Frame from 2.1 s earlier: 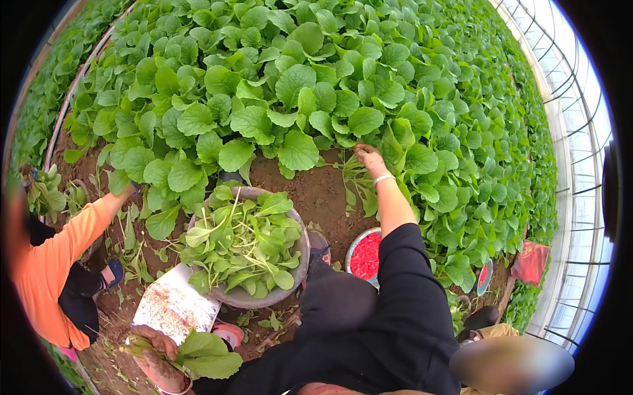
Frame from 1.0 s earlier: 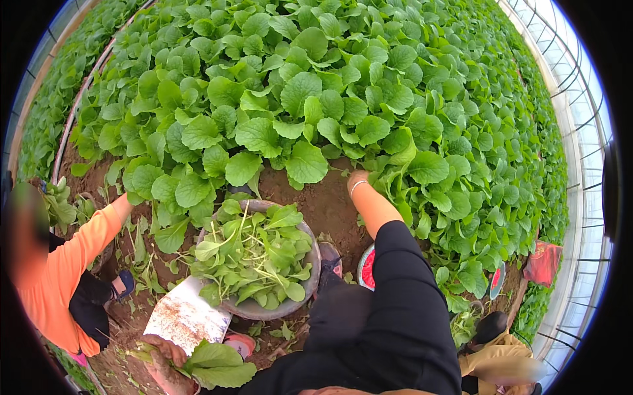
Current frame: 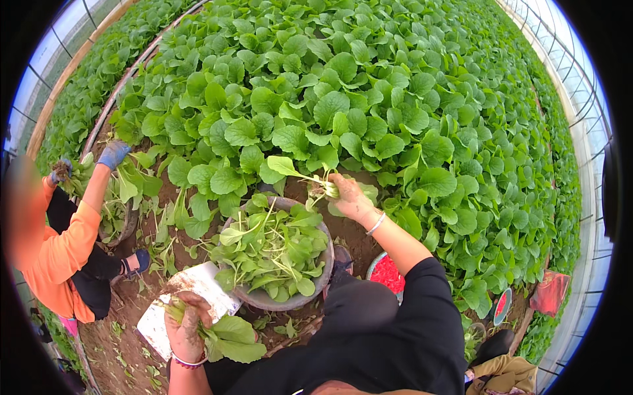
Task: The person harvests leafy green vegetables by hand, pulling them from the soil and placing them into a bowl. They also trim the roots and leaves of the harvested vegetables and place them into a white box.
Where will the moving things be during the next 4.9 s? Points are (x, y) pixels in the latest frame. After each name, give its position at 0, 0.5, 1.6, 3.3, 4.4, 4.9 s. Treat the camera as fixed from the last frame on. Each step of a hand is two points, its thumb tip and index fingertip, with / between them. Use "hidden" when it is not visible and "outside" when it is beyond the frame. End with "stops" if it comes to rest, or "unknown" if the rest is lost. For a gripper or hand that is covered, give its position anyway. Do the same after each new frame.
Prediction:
bunch of leafy greens: (216, 332) (225, 302) (172, 304) (191, 299) (192, 311) (207, 309)
leafy green plant: (326, 188) (217, 197) (196, 248) (205, 259) hidden hidden
left hand: (190, 309)/(194, 300) (247, 301)/(241, 281) (204, 291)/(194, 276) (226, 291)/(212, 271) (229, 291)/(203, 260) (240, 299)/(227, 272)
right hand: (332, 198)/(330, 182) (209, 220)/(200, 177) (269, 236)/(264, 195) (211, 247)/(202, 225) (213, 311)/(189, 300) (228, 320)/(184, 302)

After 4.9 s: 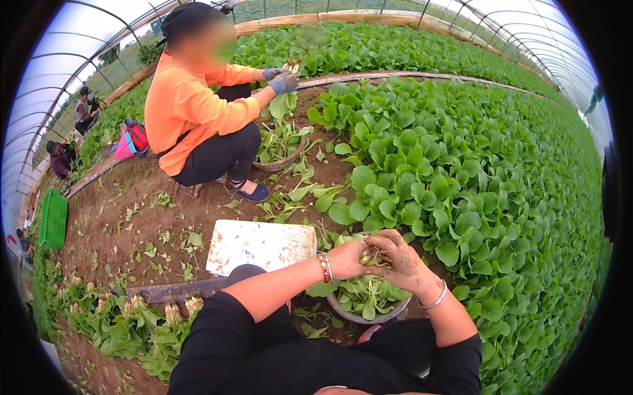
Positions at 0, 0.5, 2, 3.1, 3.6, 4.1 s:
bunch of leafy greens: (354, 259) (350, 256) (358, 275) (324, 244) (350, 254) (356, 254)
leafy green plant: hidden hidden (426, 251) (386, 226) hidden hidden
left hand: (376, 272)/(378, 252) (350, 238)/(342, 236) (371, 271)/(372, 262) (363, 251)/(362, 238) (374, 262)/(371, 243) (375, 265)/(382, 236)
right hand: (372, 273)/(374, 238) (419, 295)/(420, 301) (435, 250)/(436, 245) (398, 240)/(401, 231) (391, 242)/(387, 234) (385, 251)/(381, 241)

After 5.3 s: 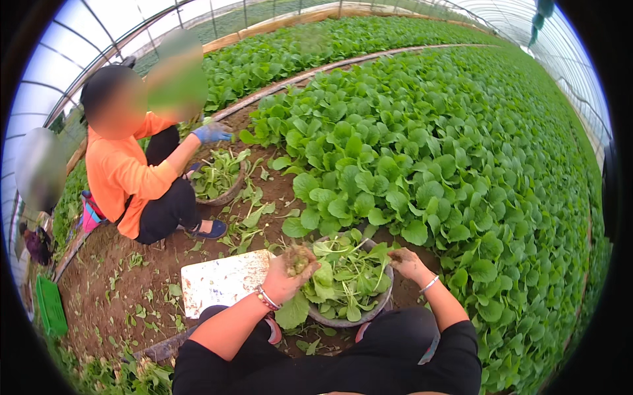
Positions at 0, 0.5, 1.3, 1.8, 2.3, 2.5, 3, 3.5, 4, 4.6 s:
bunch of leafy greens: (298, 276) (293, 278) (295, 279) (295, 278) (305, 293) (297, 280) (294, 263) stops
leafy green plant: hidden hidden (437, 285) (437, 286) (376, 229) (318, 215) (299, 215) hidden hidden hidden
left hand: (313, 267)/(309, 261) (280, 261)/(276, 255) (279, 259)/(276, 253) (282, 262)/(278, 252) (316, 284)/(315, 271) (320, 276)/(319, 256) (320, 263)/(311, 242) (319, 261)/(311, 244) (313, 258)/(301, 235) (319, 266)/(308, 239)
right hand: (389, 264)/(387, 254) (436, 273)/(436, 271) (422, 291)/(425, 289) (421, 293)/(422, 294) (386, 223)/(387, 215) (340, 219)/(342, 205) (328, 218)/(324, 220) (358, 242)/(354, 231) (330, 232)/(323, 227) (312, 261)/(310, 247)

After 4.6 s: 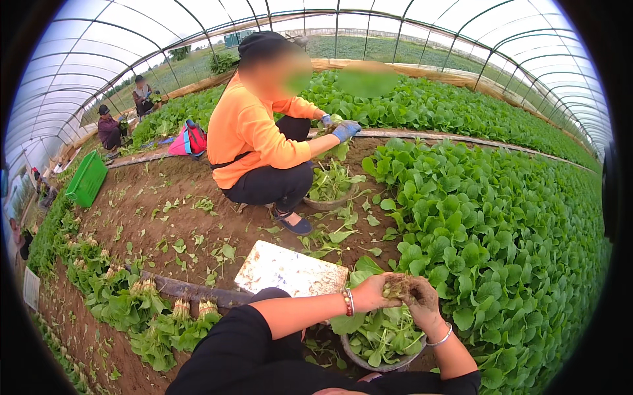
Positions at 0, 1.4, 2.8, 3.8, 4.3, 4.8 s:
bunch of leafy greens: (381, 291) (370, 294) (366, 289) (386, 300) (369, 296) (370, 296)
leafy green plant: hidden (456, 376) (405, 276) hidden hidden hidden
left hand: (403, 303)/(405, 278) (372, 279)/(377, 262) (384, 300)/(393, 281) (395, 299)/(405, 273) (375, 287)/(379, 267) (376, 285)/(376, 263)
right hand: (400, 296)/(407, 284) (442, 378)/(446, 378) (420, 275)/(415, 268) (400, 294)/(401, 284) (434, 374)/(439, 369) (446, 376)/(451, 375)

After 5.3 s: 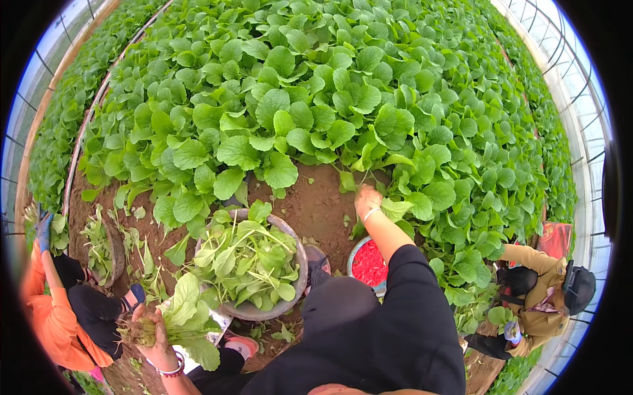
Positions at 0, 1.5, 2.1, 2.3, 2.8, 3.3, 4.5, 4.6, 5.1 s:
bunch of leafy greens: (176, 324) (192, 331) (169, 336) (168, 342) (136, 353) (107, 337) (146, 367) (155, 363) (173, 347)
leafy green plant: (386, 202) (164, 304) hidden hidden hidden hidden hidden hidden hidden
bunch of greens with muddy roots: hidden (57, 298) (57, 298) (57, 298) (57, 298) (57, 298) (120, 356) (126, 349) hidden
left hand: (162, 321)/(142, 305) (193, 322)/(176, 299) (164, 328)/(141, 304) (155, 329)/(138, 312) (129, 357)/(110, 341) (100, 327)/(85, 325) (115, 351)/(98, 329) (117, 352)/(103, 324) (130, 350)/(120, 302)
right hand: (363, 193)/(365, 190) (200, 252)/(188, 232) (146, 317)/(132, 301) (140, 326)/(125, 307) (163, 359)/(115, 325) (106, 285)/(78, 262) (122, 376)/(88, 327) (131, 374)/(93, 319) (145, 349)/(115, 297)

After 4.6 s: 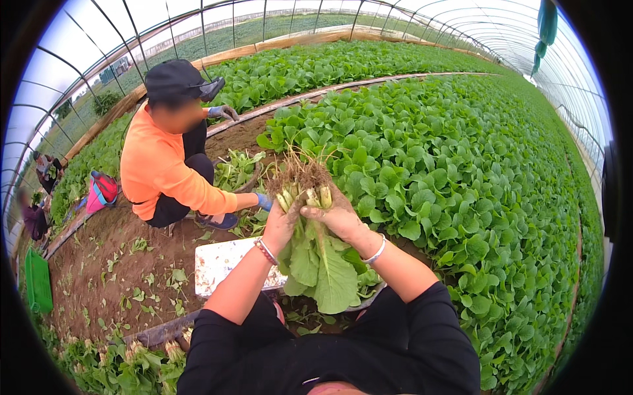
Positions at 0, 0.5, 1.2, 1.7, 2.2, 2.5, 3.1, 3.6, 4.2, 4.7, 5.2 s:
bunch of leafy greens: (309, 229) (320, 238) (314, 245) (304, 245) (231, 245) (248, 252) (254, 254) (253, 248) (253, 244) stops
left hand: (297, 200)/(297, 186) (302, 210)/(307, 194) (303, 230)/(300, 209) (303, 241)/(299, 208) (264, 255)/(259, 225) (286, 262)/(279, 232) (282, 262)/(280, 238) (286, 259)/(288, 233) (286, 262)/(287, 228) stops
right hand: (301, 212)/(310, 176) (311, 220)/(316, 188) (302, 240)/(312, 198) (296, 249)/(297, 192) (251, 261)/(247, 237) (272, 269)/(270, 254) (306, 244)/(294, 241) (409, 233)/(405, 234) (399, 268)/(397, 268) (392, 263)/(391, 263) (393, 255)/(392, 255)

